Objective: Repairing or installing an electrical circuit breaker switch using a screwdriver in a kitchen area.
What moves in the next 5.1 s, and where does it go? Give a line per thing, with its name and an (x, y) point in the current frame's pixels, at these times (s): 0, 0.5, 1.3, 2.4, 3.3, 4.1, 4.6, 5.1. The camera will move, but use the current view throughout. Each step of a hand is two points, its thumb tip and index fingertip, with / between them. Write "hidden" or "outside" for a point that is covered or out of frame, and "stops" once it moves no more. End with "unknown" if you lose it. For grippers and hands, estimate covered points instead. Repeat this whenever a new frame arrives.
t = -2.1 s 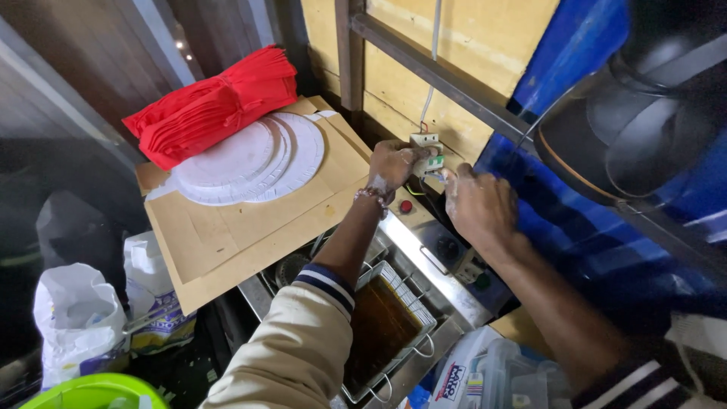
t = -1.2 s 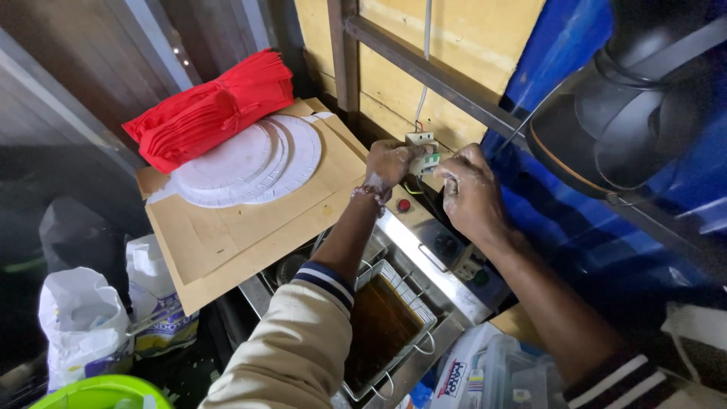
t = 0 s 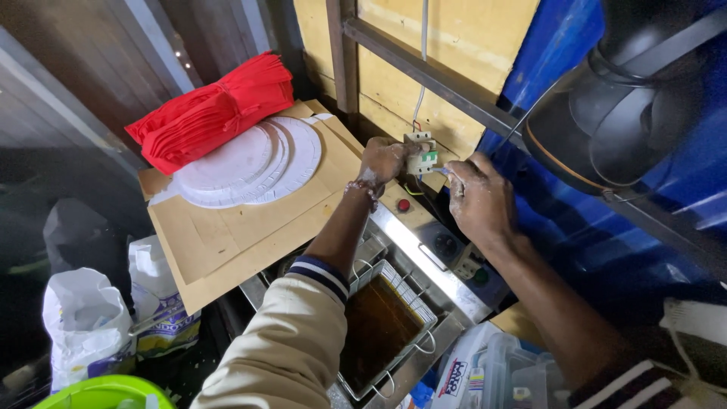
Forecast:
left hand: (413, 150)/(413, 151) (413, 150)/(411, 152) (418, 149)/(415, 149) (415, 153)/(416, 148) (417, 154)/(415, 148) (414, 153)/(415, 150) (415, 150)/(412, 154) (428, 151)/(415, 152)
right hand: (452, 175)/(445, 167) (450, 172)/(457, 172) (443, 185)/(439, 168) (447, 175)/(454, 171) (445, 175)/(450, 175) (447, 184)/(456, 183) (446, 180)/(441, 165) (453, 175)/(449, 186)

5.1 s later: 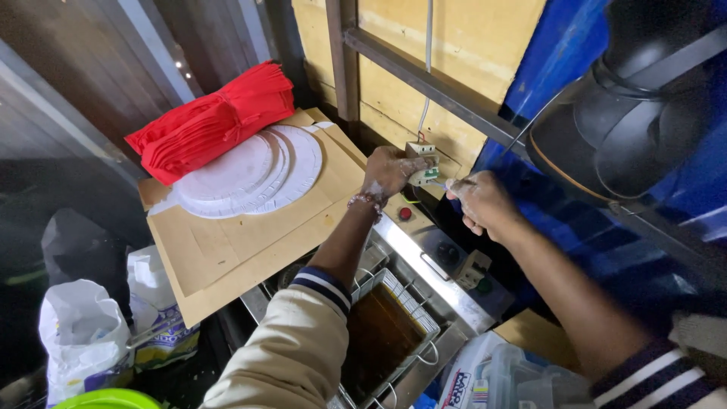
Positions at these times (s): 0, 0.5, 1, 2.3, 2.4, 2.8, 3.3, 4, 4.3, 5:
small clear-handled screwdriver: (446, 185) (449, 189) (445, 182) (451, 183) (452, 183) (447, 183) (448, 186) (449, 189) (453, 191) (466, 204)
right hand: (453, 186)/(449, 196) (449, 190)/(447, 199) (449, 192)/(445, 183) (455, 191)/(450, 175) (448, 190)/(459, 178) (453, 190)/(448, 189) (450, 195)/(451, 187) (454, 202)/(458, 194) (449, 199)/(459, 192) (447, 199)/(452, 192)

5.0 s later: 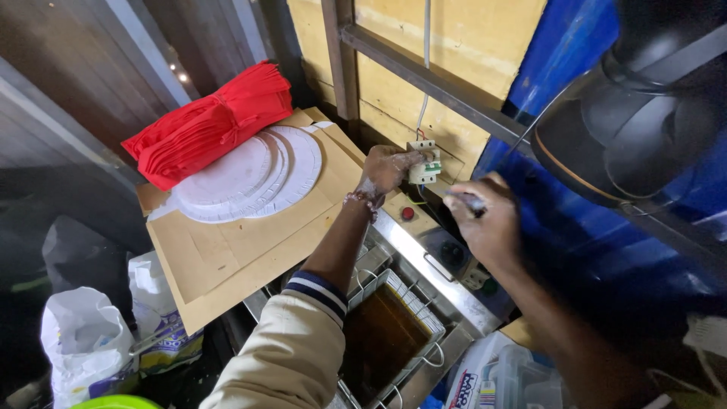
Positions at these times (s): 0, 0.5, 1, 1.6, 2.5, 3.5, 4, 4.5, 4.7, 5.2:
small clear-handled screwdriver: (468, 202) (443, 198) (441, 205) (435, 191) (454, 228) (480, 238) (488, 273) (515, 278) (494, 278) (498, 274)
white circuit breaker with green switch: (424, 161) (427, 160) (420, 160) (416, 157) (416, 155) (407, 139) stops
grey circuit breaker with dark switch: (475, 275) (475, 275) (475, 275) (475, 275) (475, 275) (475, 275) (482, 281) (512, 266) (494, 259) (486, 259)
power cable with stripped coloured wires: (420, 198) (424, 199) (417, 201) (421, 192) (428, 218) (451, 223) (436, 218) (432, 222) (448, 224) (443, 219)
left hand: (425, 154)/(416, 159) (422, 154)/(416, 162) (421, 155)/(414, 159) (420, 154)/(406, 146) (418, 150)/(406, 148) (463, 227)/(462, 216) (447, 219)/(453, 214) (444, 230)/(449, 227) (467, 242)/(474, 241) (452, 232)/(464, 234)
right hand: (448, 197)/(454, 191) (427, 206)/(429, 202) (431, 223)/(423, 219) (430, 197)/(431, 202) (446, 226)/(437, 226) (460, 228)/(459, 223) (487, 278)/(497, 266) (484, 261)/(515, 241) (461, 267)/(495, 240) (463, 265)/(474, 243)

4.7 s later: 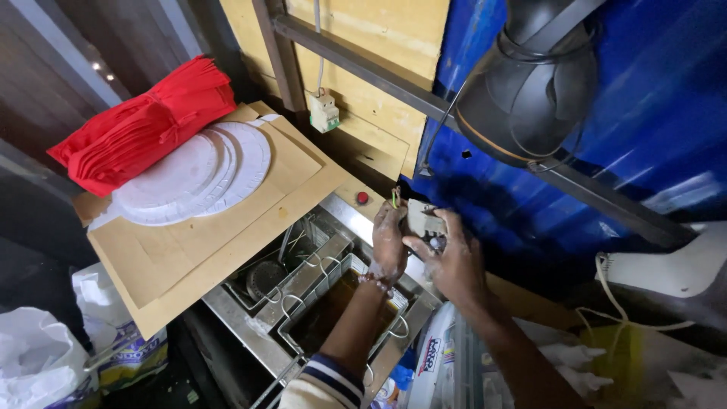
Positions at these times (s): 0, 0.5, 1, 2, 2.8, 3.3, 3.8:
small clear-handled screwdriver: (437, 243) (439, 239) (436, 234) (473, 235) (465, 242) stops
grey circuit breaker with dark switch: (424, 220) (416, 219) (415, 216) (463, 197) (444, 205) (439, 207) (437, 204)
power cable with stripped coloured wires: (395, 200) (391, 195) (387, 194) (414, 219) (409, 232) stops
left hand: (413, 215)/(419, 213) (400, 206)/(411, 208) (397, 202)/(395, 206) (424, 219)/(424, 220) (427, 225)/(432, 239) (427, 223)/(428, 239) (417, 225)/(425, 227)
right hand: (407, 237)/(436, 209) (407, 234)/(416, 213) (411, 237)/(435, 197) (474, 197)/(475, 199) (456, 190)/(460, 204) (449, 196)/(457, 206) (440, 205)/(450, 202)

